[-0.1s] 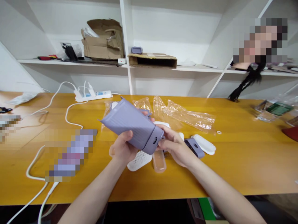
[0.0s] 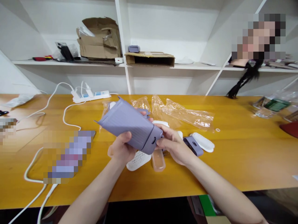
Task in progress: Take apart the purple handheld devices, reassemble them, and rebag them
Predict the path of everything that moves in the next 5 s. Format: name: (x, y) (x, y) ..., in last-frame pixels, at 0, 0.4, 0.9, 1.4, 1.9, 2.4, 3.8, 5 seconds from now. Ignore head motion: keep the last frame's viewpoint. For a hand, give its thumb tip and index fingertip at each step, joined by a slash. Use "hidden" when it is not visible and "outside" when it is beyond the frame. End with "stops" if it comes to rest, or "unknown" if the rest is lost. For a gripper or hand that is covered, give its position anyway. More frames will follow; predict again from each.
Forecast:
purple ribbed device body: (127, 124) (130, 125) (134, 125) (138, 126) (132, 126) (134, 129) (150, 109) (169, 119)
purple device end cap: (153, 140) (154, 143) (153, 147) (152, 149) (154, 140) (157, 142) (151, 132) (160, 144)
left hand: (132, 131)/(134, 111) (138, 133)/(137, 112) (141, 133)/(141, 112) (143, 133)/(148, 118) (138, 128)/(140, 116) (140, 134)/(144, 122) (154, 136)/(141, 110) (163, 145)/(154, 116)
right hand: (156, 144)/(150, 128) (156, 147)/(150, 133) (156, 149)/(148, 137) (156, 149)/(149, 139) (142, 157)/(153, 124) (145, 154)/(155, 127) (156, 131)/(156, 118) (174, 116)/(177, 102)

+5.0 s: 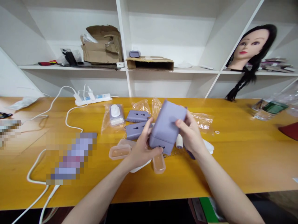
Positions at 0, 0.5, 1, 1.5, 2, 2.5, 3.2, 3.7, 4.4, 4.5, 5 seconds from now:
purple ribbed device body: (169, 121) (167, 127) (167, 130) (166, 131) (170, 125) (173, 124) (177, 124) (181, 123) (174, 125) stops
purple device end cap: (161, 146) (143, 128) (142, 131) (142, 135) (149, 129) (149, 128) (148, 129) (143, 130) (139, 127) (139, 130) (139, 131)
left hand: (163, 146)/(154, 119) (138, 126)/(142, 113) unknown
right hand: (173, 118)/(176, 105) (170, 123)/(170, 114) (172, 127)/(173, 117) (170, 127)/(172, 120) (174, 121)/(175, 114) (176, 122)/(179, 112) (181, 123)/(183, 112) (186, 122)/(187, 110) (175, 135)/(179, 115) stops

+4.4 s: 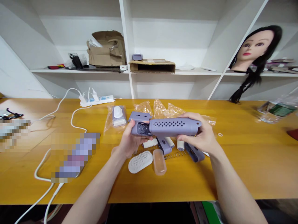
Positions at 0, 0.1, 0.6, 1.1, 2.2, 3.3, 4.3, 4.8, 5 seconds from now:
purple ribbed device body: (174, 127) (173, 128) (174, 129) (169, 131) (168, 131) (162, 134) (163, 133) (166, 129) (171, 127)
purple device end cap: (140, 128) (140, 131) (140, 132) (137, 134) (131, 133) (130, 134) (130, 133) (134, 127) (138, 126)
left hand: (134, 118)/(148, 123) (134, 118)/(147, 124) (132, 117)/(145, 127) (126, 118)/(142, 129) (112, 121)/(135, 129) (109, 124)/(132, 130) (111, 122)/(131, 130) (126, 124)/(135, 125) (144, 131)/(141, 127)
right hand: (176, 136)/(179, 117) (175, 137)/(178, 117) (176, 136)/(180, 116) (172, 139)/(175, 120) (170, 139)/(174, 119) (164, 140)/(168, 122) (164, 139)/(169, 121) (169, 134)/(175, 117) (173, 130)/(178, 115)

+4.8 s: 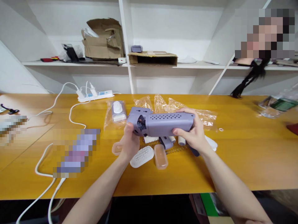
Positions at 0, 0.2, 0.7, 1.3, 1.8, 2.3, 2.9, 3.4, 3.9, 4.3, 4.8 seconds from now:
purple ribbed device body: (169, 124) (174, 122) (174, 123) (173, 122) (177, 122) (176, 121) (177, 121) (178, 121) (178, 122) (159, 131) (160, 123)
purple device end cap: (136, 123) (140, 121) (140, 121) (141, 121) (145, 122) (146, 121) (145, 121) (145, 121) (141, 120) (138, 120) (137, 120)
left hand: (128, 119)/(137, 120) (146, 126)/(143, 122) (151, 128)/(144, 122) (152, 129)/(145, 121) (153, 133)/(148, 120) (153, 129)/(149, 118) stops
right hand: (172, 129)/(178, 112) (176, 126)/(182, 110) (177, 126)/(183, 110) (174, 127)/(182, 111) (180, 127)/(185, 110) (179, 124)/(186, 109) (180, 125)/(187, 109) (182, 126)/(188, 109) (178, 131)/(186, 111) (167, 136)/(161, 136) (163, 136)/(167, 109)

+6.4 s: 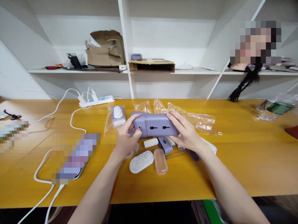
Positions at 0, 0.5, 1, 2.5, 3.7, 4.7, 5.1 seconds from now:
purple ribbed device body: (162, 125) (161, 127) (160, 129) (162, 126) (162, 128) (147, 138) (147, 139)
purple device end cap: (141, 126) (138, 127) (139, 128) (141, 127) (141, 128) (132, 124) (130, 127)
left hand: (139, 130)/(141, 115) (148, 136)/(139, 112) (149, 135)/(141, 115) (138, 132)/(143, 118) (149, 137)/(141, 115) (123, 119)/(138, 116) (127, 134)/(131, 115)
right hand: (170, 132)/(169, 114) (165, 138)/(165, 115) (165, 139)/(163, 116) (172, 131)/(166, 115) (166, 139)/(164, 114) (157, 147)/(148, 140) (149, 157)/(154, 122)

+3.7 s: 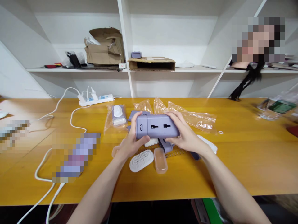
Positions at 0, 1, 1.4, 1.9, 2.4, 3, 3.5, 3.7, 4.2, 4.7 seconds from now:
purple ribbed device body: (162, 126) (147, 137) (147, 138) (153, 133) (164, 125) (164, 126) (169, 125) (169, 126) (171, 124) (180, 120)
purple device end cap: (142, 127) (132, 123) (130, 125) (133, 123) (141, 127) (141, 131) (146, 132) (146, 132) (145, 129) (144, 126)
left hand: (149, 136)/(141, 114) (123, 118)/(138, 114) (127, 133)/(131, 113) (124, 126)/(133, 107) (145, 125)/(141, 115) (140, 122)/(144, 121) (144, 133)/(148, 119) (144, 134)/(149, 121) (143, 131)/(146, 117) (140, 129)/(142, 115)
right hand: (166, 137)/(164, 113) (157, 146)/(148, 139) (149, 156)/(154, 120) (158, 149)/(154, 123) (169, 124)/(170, 123) (170, 123)/(172, 125) (174, 120)/(177, 125) (173, 120)/(176, 124) (176, 121)/(178, 122) (187, 115)/(190, 121)

